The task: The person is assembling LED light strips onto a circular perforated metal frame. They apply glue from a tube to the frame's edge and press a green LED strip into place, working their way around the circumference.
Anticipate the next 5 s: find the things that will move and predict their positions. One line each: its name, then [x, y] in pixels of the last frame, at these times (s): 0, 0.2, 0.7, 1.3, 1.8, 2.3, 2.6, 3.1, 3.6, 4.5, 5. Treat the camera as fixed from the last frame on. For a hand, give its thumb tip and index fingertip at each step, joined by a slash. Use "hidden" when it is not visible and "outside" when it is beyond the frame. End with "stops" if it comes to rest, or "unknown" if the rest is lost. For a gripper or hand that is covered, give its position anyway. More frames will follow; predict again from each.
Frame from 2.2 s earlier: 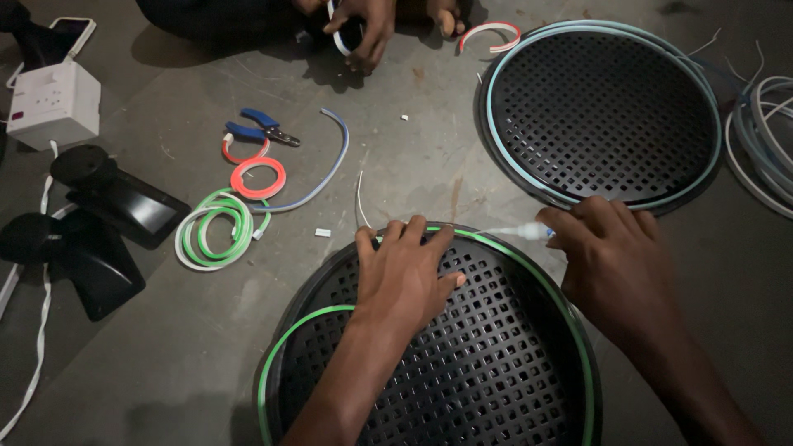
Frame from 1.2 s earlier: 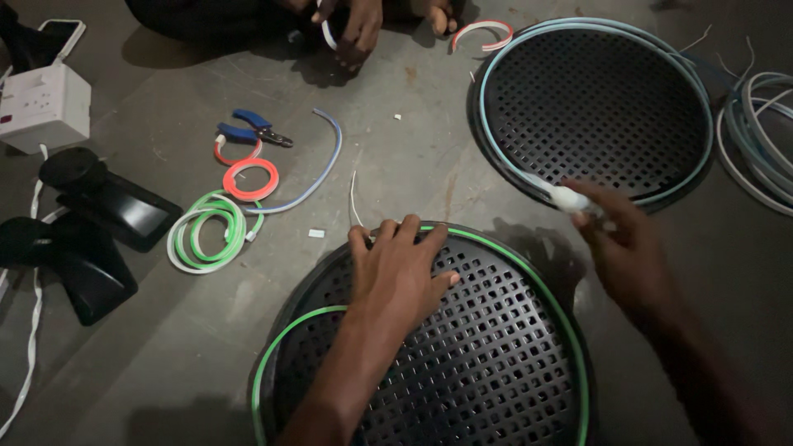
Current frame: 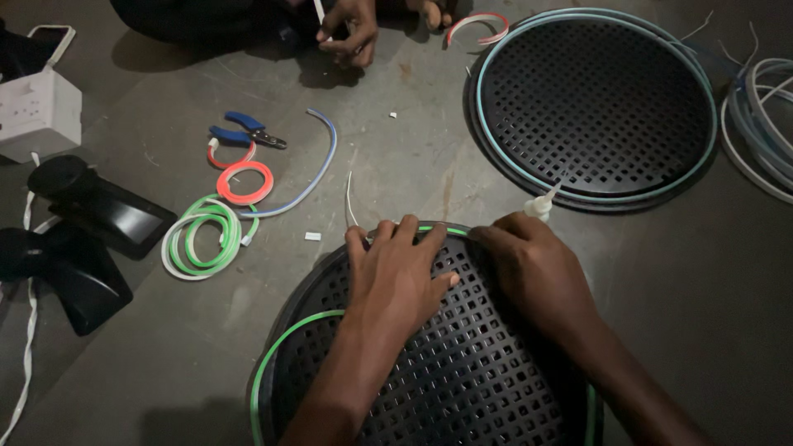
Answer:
small white glue bottle: [537, 209] [537, 209] [537, 209] [537, 209] [537, 209] [537, 209] [537, 209] [537, 209] [536, 213] [661, 273] [632, 292]
green LED strip with white lead: [461, 232] [457, 231] [457, 231] [458, 233] [459, 233] [459, 232] [460, 232] [490, 243] [518, 258] stops
left hand: [454, 280]/[441, 225] [453, 281]/[440, 224] [453, 280]/[447, 224] [455, 281]/[448, 228] [453, 280]/[448, 227] [453, 280]/[450, 223] [455, 280]/[449, 221] [455, 281]/[451, 221] [548, 342]/[541, 268] [540, 350]/[543, 275] [541, 349]/[541, 277]
right hand: [495, 248]/[474, 228] [498, 248]/[473, 228] [500, 248]/[473, 230] [506, 254]/[470, 231] [494, 251]/[471, 232] [502, 246]/[472, 229] [501, 254]/[473, 228] [510, 243]/[499, 231] [534, 222]/[557, 181] [654, 291]/[656, 258] [631, 313]/[635, 279]

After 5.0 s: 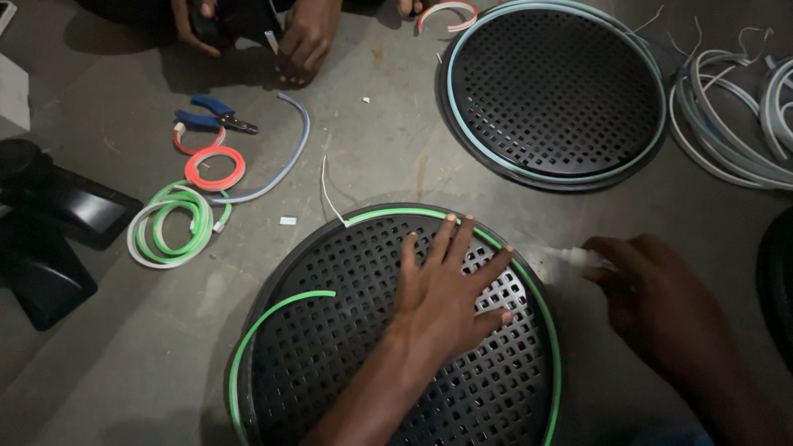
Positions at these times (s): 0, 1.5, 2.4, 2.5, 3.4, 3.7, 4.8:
small white glue bottle: [590, 259] [590, 259] [545, 193] [542, 195] [535, 199] stops
left hand: [511, 317]/[510, 251] [509, 314]/[509, 250] [512, 317]/[514, 247] [512, 315]/[513, 246] [510, 318]/[511, 249] [506, 319]/[510, 248] [404, 251]/[360, 194]
right hand: [590, 279]/[593, 248] [588, 281]/[584, 248] [547, 197]/[556, 181] [542, 200]/[553, 182] [573, 226]/[582, 212] [580, 270]/[576, 265] [547, 309]/[565, 315]

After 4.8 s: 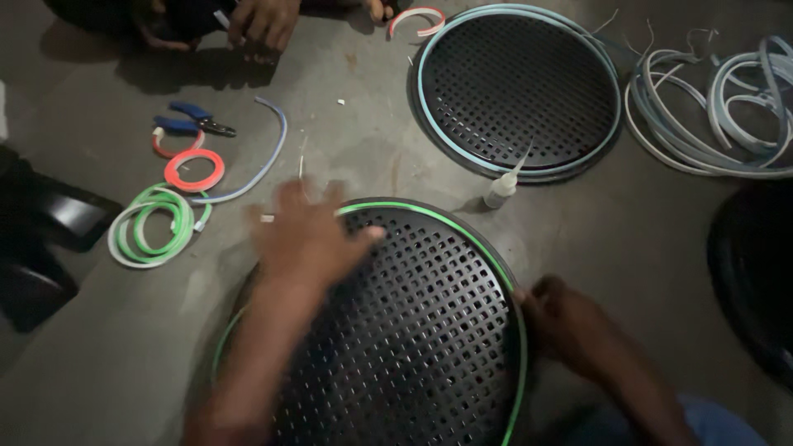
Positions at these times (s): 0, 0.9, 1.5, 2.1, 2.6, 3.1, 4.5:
small white glue bottle: [501, 190] [501, 190] [501, 190] [501, 190] [501, 189] [526, 174] [489, 196]
round black perforated frame: [374, 344] [369, 334] [385, 338] [380, 329] stops
green LED strip with white lead: [465, 232] [427, 203] [440, 212] stops
left hand: [377, 240]/[334, 188] [288, 328]/[224, 364] [385, 222]/[358, 174] [416, 242]/[396, 193] [417, 239]/[404, 194] stops
right hand: [513, 290]/[531, 297] [484, 235]/[489, 250] [489, 250]/[472, 227] [486, 247]/[474, 222] [502, 199]/[521, 170] [529, 188]/[520, 175] [503, 218]/[493, 195]

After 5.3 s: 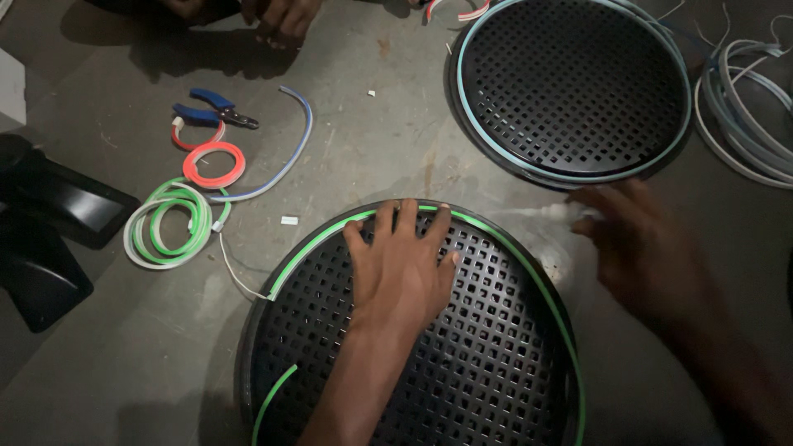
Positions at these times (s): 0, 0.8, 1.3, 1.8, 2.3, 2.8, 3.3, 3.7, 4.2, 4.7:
left hand: [450, 255]/[442, 202] [451, 256]/[450, 204] [451, 257]/[450, 205] [453, 256]/[451, 203] [453, 257]/[450, 204] [453, 259]/[451, 205] [407, 239]/[370, 220] [277, 444]/[246, 434] [227, 439]/outside [207, 384]/[183, 412]
right hand: [585, 233]/[574, 206] [558, 213]/[566, 191] [577, 238]/[588, 228] [510, 244]/[490, 227] [510, 247]/[489, 229] [512, 249]/[487, 224] [564, 364]/[582, 339] [573, 386]/[580, 363] [569, 394]/[577, 369] [586, 396]/[589, 375]

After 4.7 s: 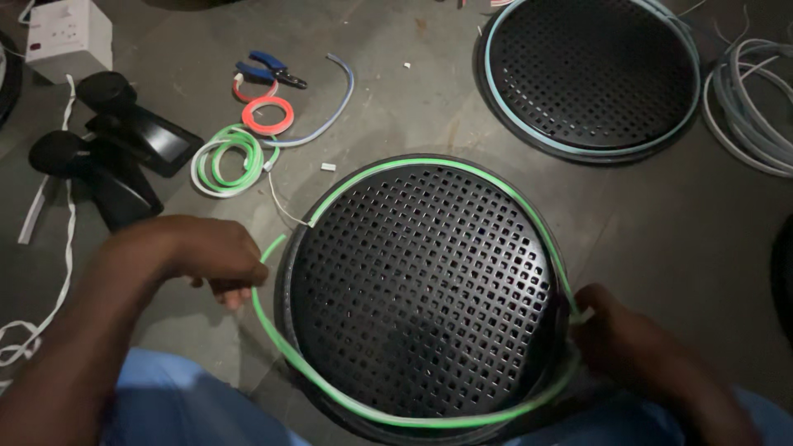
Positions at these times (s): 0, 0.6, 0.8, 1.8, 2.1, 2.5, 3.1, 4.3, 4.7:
round black perforated frame: [421, 295] [421, 295] [421, 295] [421, 295] [421, 295] [423, 295] [425, 291] [434, 282] [431, 269]
green LED strip with white lead: [489, 177] [490, 178] [487, 176] [494, 180] [495, 182] [492, 179] [470, 167] [437, 163] [439, 159]
left hand: [260, 279]/[240, 299] [303, 276]/[276, 280] [301, 271]/[276, 286] [298, 254]/[279, 284] [306, 257]/[270, 276] [337, 256]/[303, 266] [336, 279]/[307, 290] [355, 208]/[327, 197] [390, 159]/[395, 157]
right hand: [571, 335]/[577, 321] [553, 316]/[562, 316] [556, 322]/[568, 318] [577, 309]/[588, 315] [579, 298]/[580, 292] [553, 264]/[561, 287] [552, 222]/[557, 257] [512, 174]/[516, 180] [495, 186]/[485, 167]

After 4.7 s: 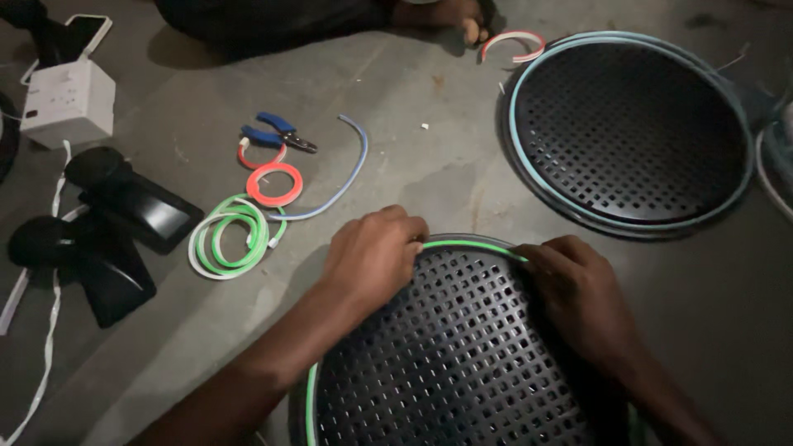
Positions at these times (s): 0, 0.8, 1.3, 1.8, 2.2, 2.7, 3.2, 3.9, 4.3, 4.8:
round black perforated frame: [463, 387] [463, 387] [463, 391] [471, 404] stops
left hand: [413, 246]/[418, 242] [433, 257]/[430, 235] [434, 309]/[370, 251] [408, 333]/[330, 304] [396, 262]/[398, 249] [398, 265]/[420, 253] [399, 278]/[419, 264] [397, 285]/[421, 265] [397, 292]/[422, 260] [404, 295]/[422, 259]
right hand: [535, 275]/[522, 252] [536, 272]/[525, 248] [569, 307]/[603, 343] [540, 275]/[569, 293] [543, 278]/[533, 261] [544, 276]/[526, 264] [539, 279]/[517, 258] [545, 286]/[519, 261] stops

